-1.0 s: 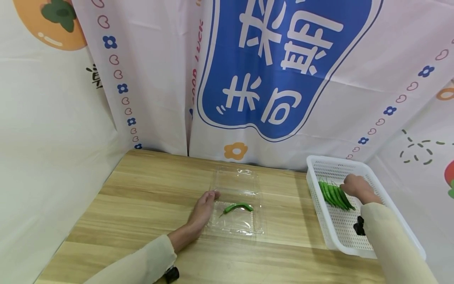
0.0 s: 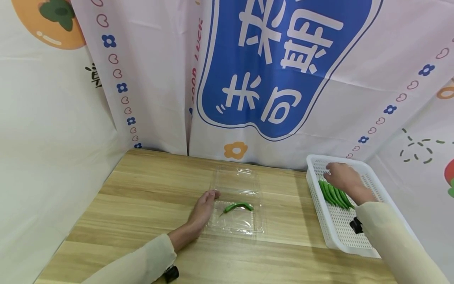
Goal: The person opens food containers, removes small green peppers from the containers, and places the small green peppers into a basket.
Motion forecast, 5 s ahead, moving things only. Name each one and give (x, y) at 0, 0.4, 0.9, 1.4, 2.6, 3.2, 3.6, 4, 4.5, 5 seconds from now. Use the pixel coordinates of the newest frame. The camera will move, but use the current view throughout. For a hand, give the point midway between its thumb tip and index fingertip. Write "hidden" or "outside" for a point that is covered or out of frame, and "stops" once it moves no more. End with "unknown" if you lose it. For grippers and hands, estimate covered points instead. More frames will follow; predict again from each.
right hand: (320, 171) (306, 170) (289, 172) (269, 178) (235, 201) (231, 206) stops

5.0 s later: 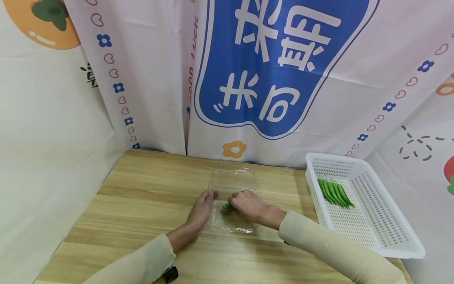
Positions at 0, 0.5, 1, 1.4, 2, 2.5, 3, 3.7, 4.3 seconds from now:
small curved green pepper: (231, 205) (234, 199) (241, 193) (250, 188) (273, 179) (290, 170) (307, 161) (331, 157) (349, 162)
right hand: (229, 206) (229, 200) (236, 194) (246, 191) (265, 181) (283, 173) (297, 163) (321, 157) (341, 162)

